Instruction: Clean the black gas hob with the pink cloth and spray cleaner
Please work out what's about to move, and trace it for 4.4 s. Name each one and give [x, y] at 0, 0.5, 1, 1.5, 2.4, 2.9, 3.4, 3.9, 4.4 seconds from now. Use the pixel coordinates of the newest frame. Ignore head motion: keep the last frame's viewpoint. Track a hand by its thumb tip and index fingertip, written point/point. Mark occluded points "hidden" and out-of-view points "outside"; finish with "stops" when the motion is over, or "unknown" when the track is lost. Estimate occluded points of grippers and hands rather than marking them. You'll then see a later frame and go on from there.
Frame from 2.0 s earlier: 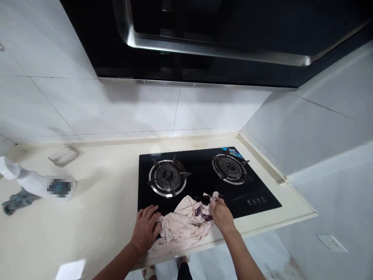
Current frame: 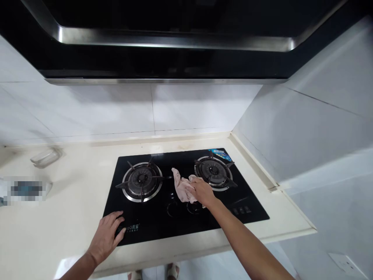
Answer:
pink cloth with purple print: [186, 188] [188, 189] [208, 205] [212, 207] [239, 204] [201, 244] [252, 193] [215, 232] [199, 175]
right hand: [187, 187]/[186, 186] [197, 191]/[194, 182] [217, 203]/[216, 201] [213, 229]/[206, 199] [228, 210]/[236, 197] [206, 251]/[206, 225] [240, 189]/[245, 184] [221, 234]/[215, 223] [200, 171]/[201, 166]

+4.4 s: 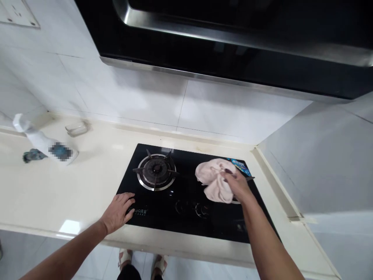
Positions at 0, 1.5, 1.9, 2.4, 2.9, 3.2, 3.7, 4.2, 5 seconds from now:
pink cloth with purple print: [216, 179] [145, 235] [239, 252] [245, 239] [252, 227] [235, 226] [198, 182] [212, 204] [250, 230]
right hand: [219, 175]/[220, 171] [144, 262]/[144, 245] [248, 247]/[250, 244] unknown

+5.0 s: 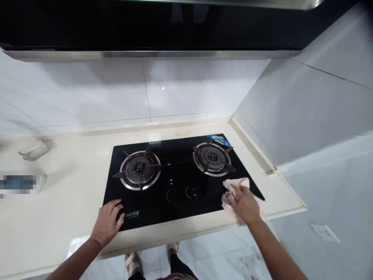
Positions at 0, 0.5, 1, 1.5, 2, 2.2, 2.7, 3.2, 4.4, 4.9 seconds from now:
pink cloth with purple print: [236, 196] [173, 228] [83, 252] [63, 269] [132, 213] [136, 211] [142, 212] [139, 210] outside [26, 253]
left hand: [123, 212]/[123, 208] [122, 216]/[126, 209] outside/[30, 277] outside/[56, 252] [125, 232]/[118, 205] [131, 235]/[133, 204] [119, 231]/[123, 210] [128, 242]/[124, 233] unknown
right hand: [230, 193]/[231, 186] [162, 228]/[167, 216] outside/[55, 265] [58, 255]/[66, 242] [132, 209]/[132, 202] [132, 218]/[132, 207] [163, 196]/[163, 189] [153, 198]/[156, 186] outside [70, 230]/[85, 220]

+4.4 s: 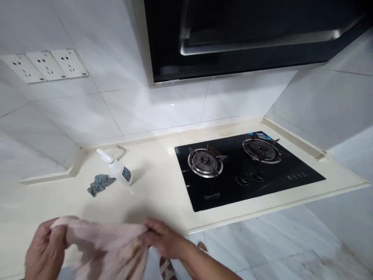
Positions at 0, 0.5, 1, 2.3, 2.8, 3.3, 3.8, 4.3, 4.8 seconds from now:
pink cloth with purple print: [106, 249] [188, 196] [185, 208] [248, 185] [234, 168] [219, 197] [189, 182] [191, 216] [177, 176]
right hand: [137, 243]/[138, 242] [222, 176]/[218, 175] [206, 228]/[204, 230] [252, 172]/[255, 169] [227, 161]/[227, 156] [211, 196]/[206, 188] [177, 180]/[173, 175] [185, 226]/[170, 219] [172, 180]/[172, 168]

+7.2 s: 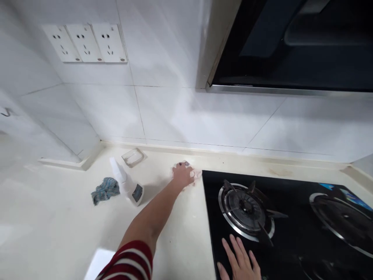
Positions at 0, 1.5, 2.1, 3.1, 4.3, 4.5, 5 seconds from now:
pink cloth with purple print: [184, 173] [86, 249] outside outside outside outside outside
left hand: [194, 178]/[192, 171] [85, 266]/[86, 245] outside outside outside outside outside/[195, 273]
right hand: [220, 264]/[222, 240] [224, 273]/[226, 244] [225, 275]/[226, 245] outside outside outside outside

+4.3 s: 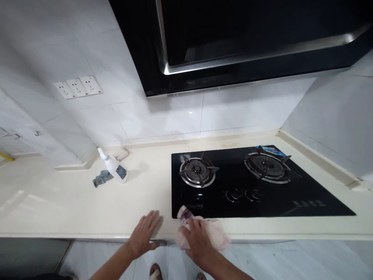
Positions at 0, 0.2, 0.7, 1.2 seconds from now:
pink cloth with purple print: [201, 232] [176, 233] [269, 241] [212, 237]
right hand: [184, 252]/[179, 231] [161, 250]/[158, 233] [264, 250]/[253, 233] [200, 246]/[196, 233]

